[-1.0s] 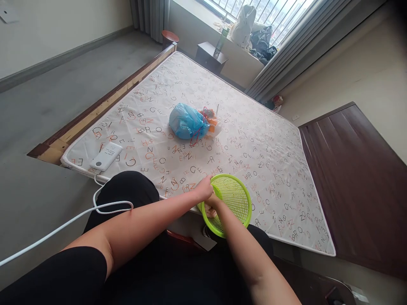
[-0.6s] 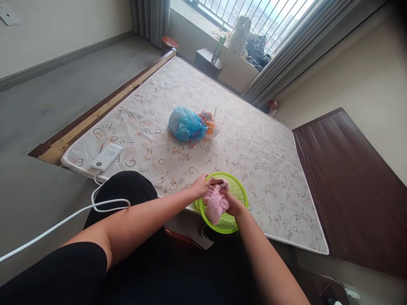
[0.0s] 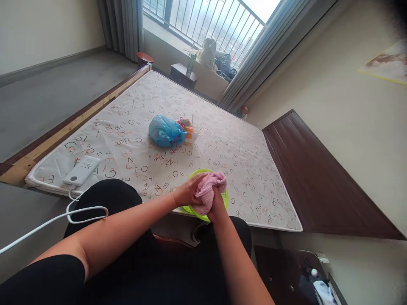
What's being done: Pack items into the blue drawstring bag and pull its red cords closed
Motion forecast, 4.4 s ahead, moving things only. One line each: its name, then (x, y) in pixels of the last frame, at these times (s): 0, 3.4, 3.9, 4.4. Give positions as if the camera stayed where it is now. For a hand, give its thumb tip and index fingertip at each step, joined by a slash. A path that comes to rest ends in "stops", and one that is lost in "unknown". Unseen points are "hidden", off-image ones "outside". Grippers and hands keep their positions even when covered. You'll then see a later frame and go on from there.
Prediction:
pink cloth: (209, 190) hidden (141, 149) (141, 149)
right hand: (212, 181)/(203, 177) (241, 209)/(239, 206) (205, 143)/(205, 144) (192, 138)/(190, 135)

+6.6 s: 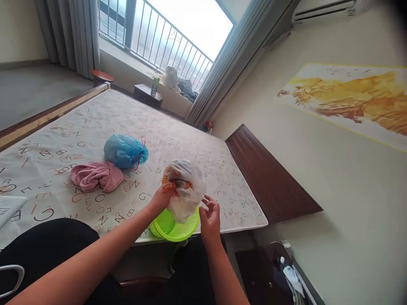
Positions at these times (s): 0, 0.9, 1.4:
white plastic bag with orange print: (183, 188) (180, 184) (163, 183)
left hand: (180, 185)/(181, 184) (165, 189)/(166, 183) (145, 179)/(149, 174)
right hand: (199, 207)/(203, 202) (209, 182)/(202, 187) (168, 190)/(163, 183)

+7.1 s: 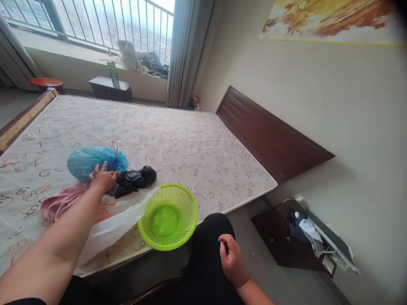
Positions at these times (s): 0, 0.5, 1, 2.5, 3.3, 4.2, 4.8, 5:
blue drawstring bag with red cords: (97, 163) (100, 167) hidden outside outside outside outside outside
left hand: (119, 173)/(116, 176) (90, 137)/(88, 141) unknown
right hand: (223, 243)/(219, 241) (220, 241)/(216, 240) (157, 259)/(156, 230) (189, 304)/outside (194, 294)/(197, 298) outside/(204, 290) outside (206, 303)/(206, 280)

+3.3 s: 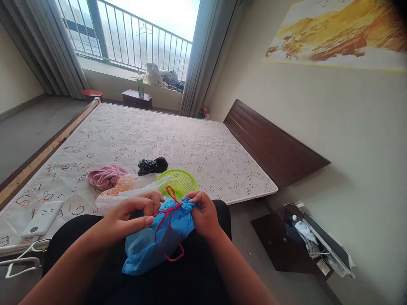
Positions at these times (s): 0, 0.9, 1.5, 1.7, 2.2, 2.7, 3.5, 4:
blue drawstring bag with red cords: (159, 235) (158, 233) (156, 233) (161, 232) (163, 229) (163, 227) (162, 233) (169, 225)
left hand: (153, 220)/(143, 230) (136, 193)/(146, 175) (131, 181)/(136, 170) (155, 191)/(154, 169) (138, 180)/(142, 180) (145, 192)/(145, 187) (173, 205)/(169, 181) (166, 198)/(162, 191)
right hand: (189, 206)/(190, 205) (189, 204)/(194, 205) (188, 214)/(191, 209) (194, 197)/(196, 198) (200, 193)/(203, 194) (199, 198)/(206, 199) (180, 207)/(179, 202) (206, 191)/(206, 189)

